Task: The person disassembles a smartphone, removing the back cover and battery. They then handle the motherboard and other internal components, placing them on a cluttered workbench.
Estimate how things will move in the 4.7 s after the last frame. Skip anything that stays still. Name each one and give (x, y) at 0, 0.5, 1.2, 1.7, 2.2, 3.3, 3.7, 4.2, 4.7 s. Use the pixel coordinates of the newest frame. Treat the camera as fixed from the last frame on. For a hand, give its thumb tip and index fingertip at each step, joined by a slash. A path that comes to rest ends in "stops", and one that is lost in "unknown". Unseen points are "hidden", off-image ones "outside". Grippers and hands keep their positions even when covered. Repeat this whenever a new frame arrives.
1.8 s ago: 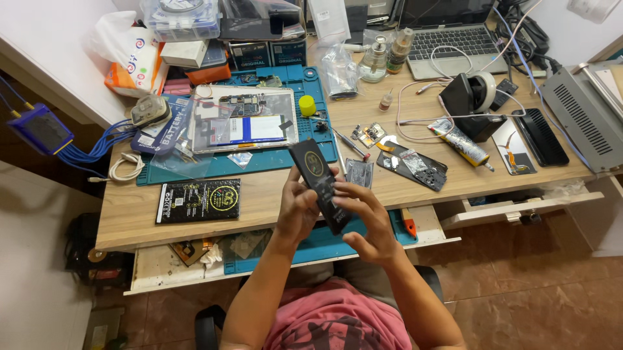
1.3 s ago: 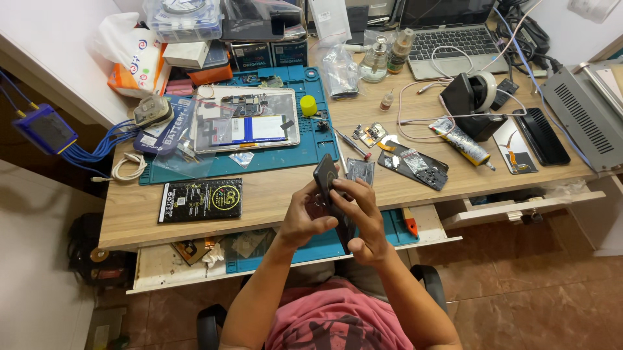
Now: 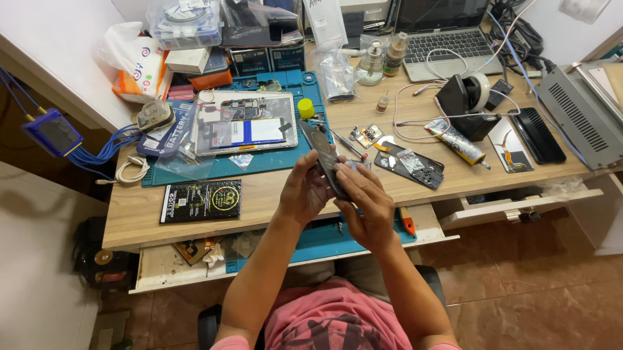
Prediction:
black phone display panel with gold logo: (324, 160) (348, 156) (350, 160) (345, 158) (338, 159) (320, 151) (324, 148) (305, 157) (323, 156)
smartphone midframe with orange flex cable: (320, 163) (339, 159) (342, 163) (337, 162) (321, 173) (315, 156) (319, 150) (297, 161) (315, 163)
left hand: (311, 155)/(334, 145) (330, 148)/(347, 145) (334, 150)/(338, 130) (326, 144)/(336, 129) (312, 142)/(343, 142) (309, 136)/(312, 129) (314, 134)/(322, 125) (302, 148)/(285, 137) (316, 152)/(311, 130)
right hand: (333, 199)/(335, 174) (356, 219)/(348, 172) (388, 198)/(345, 142) (352, 177)/(340, 148) (334, 183)/(332, 164) (341, 203)/(341, 178) (321, 190)/(330, 182) (308, 198)/(325, 151) (310, 196)/(327, 162)

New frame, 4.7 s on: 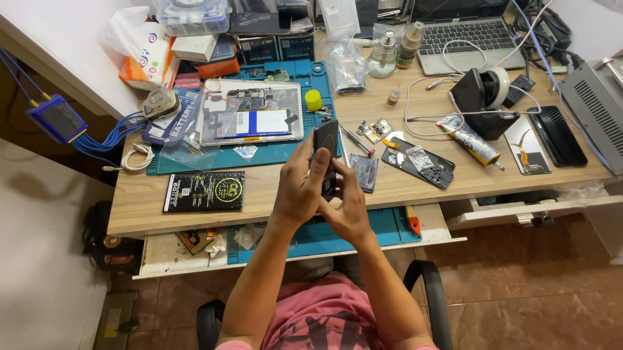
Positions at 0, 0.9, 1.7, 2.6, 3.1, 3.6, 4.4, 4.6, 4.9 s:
black phone display panel with gold logo: (327, 156) (336, 177) (341, 171) (295, 166) (224, 192) (212, 197) stops
smartphone midframe with orange flex cable: (320, 160) (327, 171) (320, 171) (183, 172) (165, 205) (258, 188) (309, 182) (312, 189) (312, 199)
left hand: (321, 150)/(317, 127) (354, 188)/(319, 143) (340, 188)/(299, 129) (182, 179)/(169, 144) (147, 214)/(159, 182) (239, 191)/(258, 165) (290, 183)/(285, 166) (297, 191)/(289, 172) (300, 202)/(291, 180)
right hand: (314, 194)/(333, 159) (337, 207)/(329, 176) (340, 201)/(336, 172) (303, 179)/(293, 166) (218, 184)/(219, 169) (290, 190)/(286, 177) (330, 211)/(331, 192) (330, 218)/(331, 199) (326, 231)/(338, 203)

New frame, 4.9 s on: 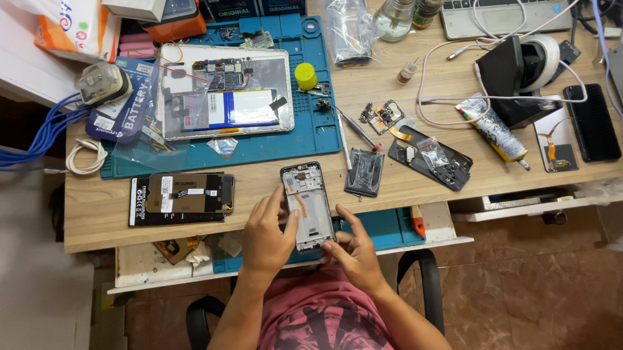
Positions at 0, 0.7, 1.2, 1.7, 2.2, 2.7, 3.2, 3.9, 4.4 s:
small phone motherboard with copper shielding: (386, 117) (386, 117) (389, 116) (392, 112) (397, 111) (336, 160) (340, 155) (318, 241) (331, 232)
left hand: (294, 212)/(282, 185) (301, 204)/(292, 184) (298, 202)/(289, 181) (296, 200)/(286, 178) (293, 196)/(282, 179) (291, 163)/(292, 154) (298, 161)/(297, 158) (290, 172)/(289, 162) (288, 183)/(292, 177)
right hand: (325, 244)/(338, 207) (392, 186)/(400, 170) (413, 117)/(391, 93) (409, 115)/(404, 100) (418, 117)/(417, 101) (352, 165)/(350, 150) (358, 159)/(357, 145) (334, 242)/(331, 234) (349, 236)/(346, 226)

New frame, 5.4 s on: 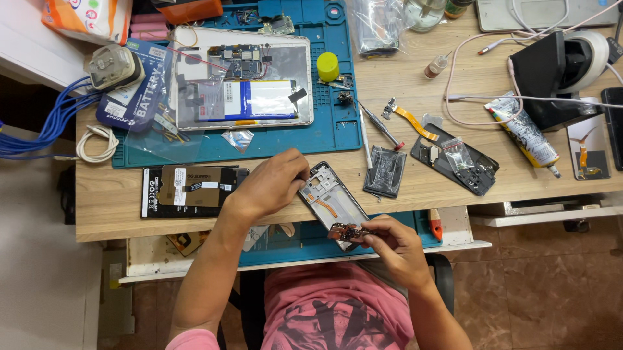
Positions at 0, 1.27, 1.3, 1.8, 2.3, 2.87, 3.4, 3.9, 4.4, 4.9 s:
smartphone midframe with orange flex cable: (334, 203) (331, 205) (331, 205) (328, 206) (325, 215) (293, 221) (347, 183) (319, 170) (317, 171) (330, 183)
small phone motherboard with copper shielding: (348, 232) (340, 237) (340, 237) (340, 233) (352, 215) (293, 216) (326, 216) (360, 215) stops
silver precision knife: (366, 142) (366, 142) (366, 142) (366, 142) (366, 142) (366, 142) (365, 137) (365, 132) (371, 129) (423, 168)
left hand: (303, 182)/(303, 182) (301, 185)/(300, 182) (301, 185)/(301, 182) (284, 196)/(284, 192) (320, 235)/(321, 241) (280, 239)/(270, 252) (318, 178)/(338, 167) (279, 118)/(323, 103) (282, 123)/(325, 111) (303, 126)/(346, 123)
right hand: (366, 238)/(363, 227) (365, 238)/(361, 227) (365, 238)/(361, 227) (366, 238)/(364, 227) (387, 219)/(391, 206) (341, 208)/(332, 204) (373, 193)/(379, 163) (364, 153)/(370, 137) (383, 155)/(380, 129) (410, 167)/(415, 163)

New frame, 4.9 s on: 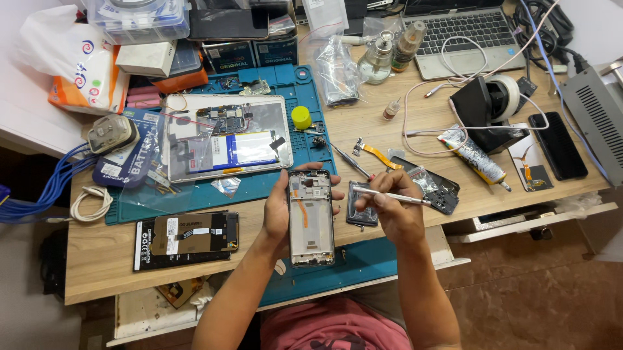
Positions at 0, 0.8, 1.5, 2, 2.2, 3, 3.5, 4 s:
smartphone midframe with orange flex cable: (311, 217) (314, 224) (313, 224) (297, 209) (297, 210) (262, 193) (269, 197) (312, 231)
small phone motherboard with copper shielding: (328, 230) (328, 230) (328, 230) (328, 230) (328, 230) (302, 237) (316, 255) (384, 298)
silver precision knife: (389, 195) (357, 187) (360, 184) (360, 136) (347, 139) stops
left hand: (283, 170)/(320, 164) (299, 173)/(335, 175) (297, 173)/(335, 173) (261, 166)/(298, 154) (262, 168)/(295, 155) (216, 173)/(236, 149) (224, 172)/(247, 148) (316, 207)/(314, 187)
right hand: (377, 196)/(382, 192) (348, 189)/(352, 180) (355, 186)/(356, 177) (358, 144)/(360, 138) (351, 145)/(356, 145) (314, 234)/(318, 198) (331, 228)/(342, 189) (341, 222)/(365, 185)

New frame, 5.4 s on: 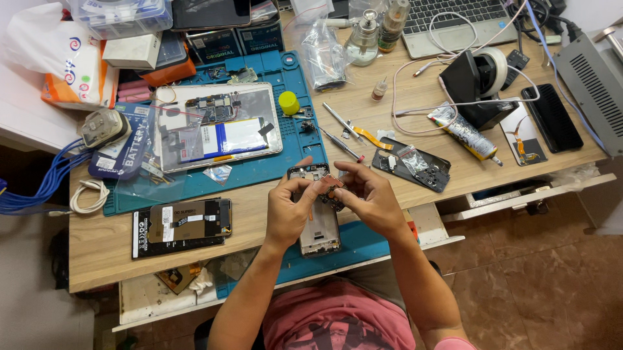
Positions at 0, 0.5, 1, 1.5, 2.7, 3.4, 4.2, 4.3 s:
smartphone midframe with orange flex cable: (315, 210) (316, 209) (317, 210) (314, 209) (310, 207) (315, 232) stops
small phone motherboard with copper shielding: (331, 191) (332, 193) (333, 193) (330, 193) (328, 186) (318, 200) stops
left hand: (322, 180)/(323, 186) (325, 183)/(325, 188) (324, 184)/(326, 189) (320, 182)/(324, 188) (309, 180)/(313, 182) (324, 194)/(328, 197) stops
right hand: (336, 192)/(336, 164) (332, 195)/(329, 179) (333, 198)/(331, 181) (335, 190)/(330, 175) (335, 193)/(332, 184) (339, 200)/(332, 202) (336, 201)/(326, 202) (335, 202)/(325, 203)

